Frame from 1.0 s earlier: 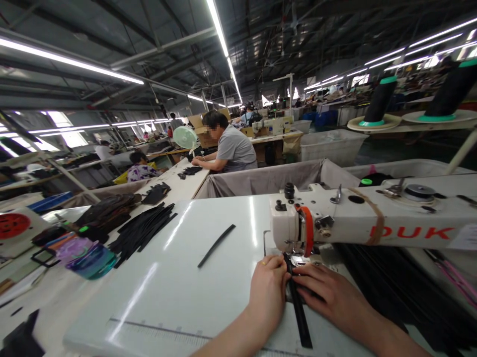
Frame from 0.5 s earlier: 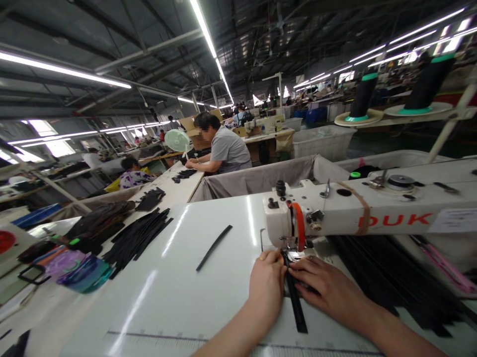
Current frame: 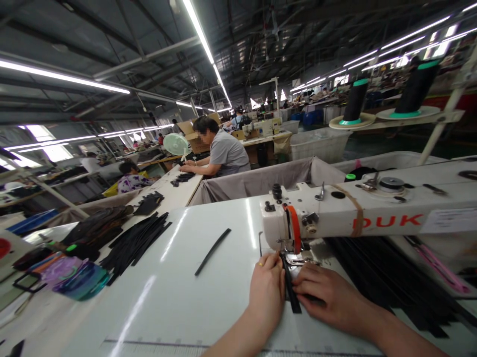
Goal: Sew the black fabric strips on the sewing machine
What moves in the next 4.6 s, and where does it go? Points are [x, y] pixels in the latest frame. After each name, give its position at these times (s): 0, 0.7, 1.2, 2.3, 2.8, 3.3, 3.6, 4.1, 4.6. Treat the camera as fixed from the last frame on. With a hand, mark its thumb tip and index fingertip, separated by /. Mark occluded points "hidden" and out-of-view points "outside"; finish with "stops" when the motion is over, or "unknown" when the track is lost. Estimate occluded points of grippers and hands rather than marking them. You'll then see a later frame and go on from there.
black fabric strip: [289, 281] [282, 257] [283, 259] [283, 257] [282, 256] [268, 233] [215, 242] stops
black fabric strip: hidden hidden hidden hidden hidden hidden hidden [335, 253] [370, 295]
left hand: [283, 267]/[291, 266] [283, 271]/[291, 272] [283, 273]/[290, 264] [283, 271]/[290, 267] [284, 270]/[288, 270] [273, 257]/[272, 248] [219, 253]/[222, 260] [276, 259]/[276, 276] [293, 274]/[292, 278]
right hand: [300, 292]/[293, 296] [300, 275]/[287, 270] [301, 275]/[286, 269] [301, 276]/[287, 270] [300, 276]/[287, 270] [298, 280]/[290, 270] [307, 269]/[298, 267] [335, 255]/[332, 253] [329, 272]/[325, 267]

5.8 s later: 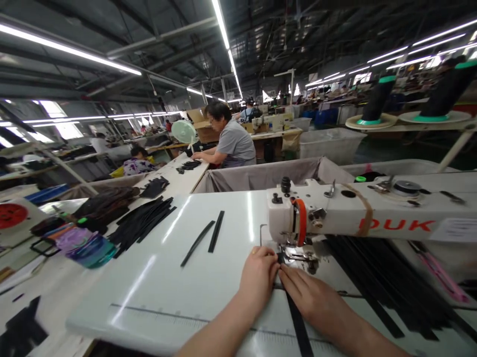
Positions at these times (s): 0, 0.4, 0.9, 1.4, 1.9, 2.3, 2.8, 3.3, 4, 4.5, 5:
black fabric strip: [296, 315] [289, 307] [290, 305] [291, 302] [294, 302] [290, 292] [284, 266] [282, 252] [271, 241] [274, 283] [289, 287]
left hand: [277, 263]/[283, 265] [279, 262]/[287, 269] [279, 262]/[286, 266] [280, 262]/[287, 266] [282, 262]/[286, 263] [280, 259]/[288, 262] [278, 263]/[287, 264] [280, 264]/[288, 262] [276, 243]/[282, 240] [268, 262]/[272, 253] [282, 266]/[287, 272]
right hand: [301, 287]/[279, 274] [304, 285]/[281, 273] [305, 284]/[282, 271] [305, 283]/[281, 271] [302, 280]/[281, 269] [302, 277]/[283, 271] [303, 282]/[288, 283] [298, 270]/[283, 262] [299, 270]/[285, 263] [296, 284]/[288, 277] [295, 285]/[287, 279]

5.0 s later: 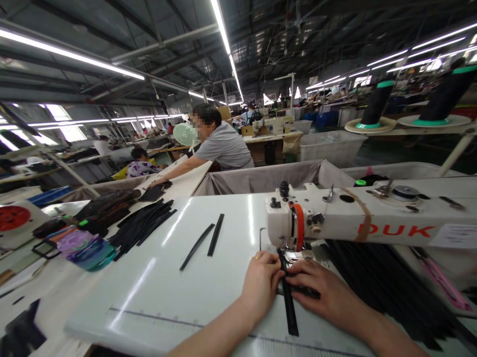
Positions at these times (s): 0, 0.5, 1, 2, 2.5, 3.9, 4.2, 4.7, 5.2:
black fabric strip: [288, 294] [289, 294] [286, 271] [283, 258] [282, 255] [227, 240] stops
black fabric strip: hidden hidden hidden hidden hidden [326, 321] [307, 323] [291, 316] [291, 313]
left hand: [281, 271]/[286, 278] [280, 270]/[287, 272] [280, 268]/[287, 268] [281, 267]/[289, 265] [282, 264]/[286, 271] [297, 271]/[293, 272] [281, 264]/[282, 266] [280, 268]/[286, 274] [280, 267]/[285, 274]
right hand: [295, 291]/[286, 285] [295, 286]/[286, 283] [296, 296]/[293, 299] [296, 274]/[282, 264] [297, 274]/[284, 266] [300, 278]/[293, 267] [304, 295]/[282, 288] [301, 294]/[279, 278] [303, 291]/[279, 277]

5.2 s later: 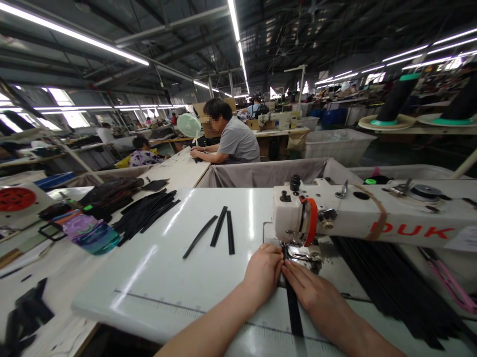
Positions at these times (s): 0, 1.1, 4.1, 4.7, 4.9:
black fabric strip: [293, 305] [286, 255] [281, 289] [291, 287] [289, 283]
left hand: [283, 261]/[288, 269] [286, 264]/[287, 268] [281, 269]/[278, 257] [285, 265]/[289, 267] [284, 261]/[290, 264]
right hand: [306, 286]/[282, 271] [304, 275]/[288, 270] [299, 297]/[281, 287] [304, 286]/[285, 273] [301, 282]/[285, 270]

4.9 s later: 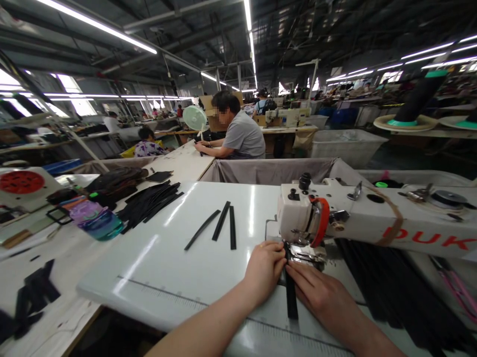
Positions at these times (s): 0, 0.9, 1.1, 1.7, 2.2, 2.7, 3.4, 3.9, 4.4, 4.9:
black fabric strip: [290, 282] [291, 274] [292, 277] [290, 264] [289, 251] stops
left hand: [286, 259]/[293, 263] [287, 257]/[292, 266] [287, 259]/[292, 267] [285, 259]/[293, 262] [285, 260]/[293, 262] [286, 260]/[293, 256] [286, 261]/[291, 254] [287, 260]/[292, 253] [286, 260]/[294, 259] [286, 261]/[295, 258]
right hand: [303, 281]/[287, 269] [299, 278]/[284, 268] [299, 279]/[286, 269] [304, 285]/[294, 288] [300, 270]/[288, 258] stops

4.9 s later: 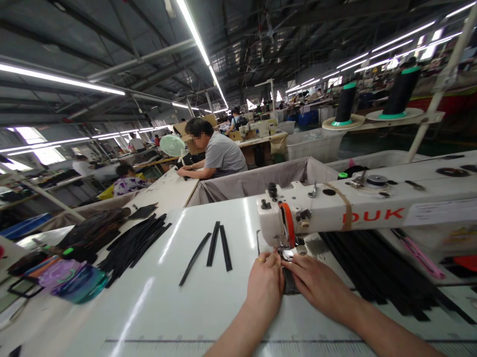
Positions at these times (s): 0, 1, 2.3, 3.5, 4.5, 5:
black fabric strip: [281, 256] [216, 248] stops
black fabric strip: hidden [338, 249] [293, 309] [294, 306] [280, 258] [280, 258]
left hand: [279, 268]/[287, 263] [278, 265]/[275, 284] [280, 271]/[286, 272] [277, 267]/[286, 269] stops
right hand: [295, 273]/[282, 268] [337, 245]/[336, 246] [305, 288]/[281, 277] [304, 278]/[280, 272] [301, 278]/[283, 273] [298, 278]/[283, 274]

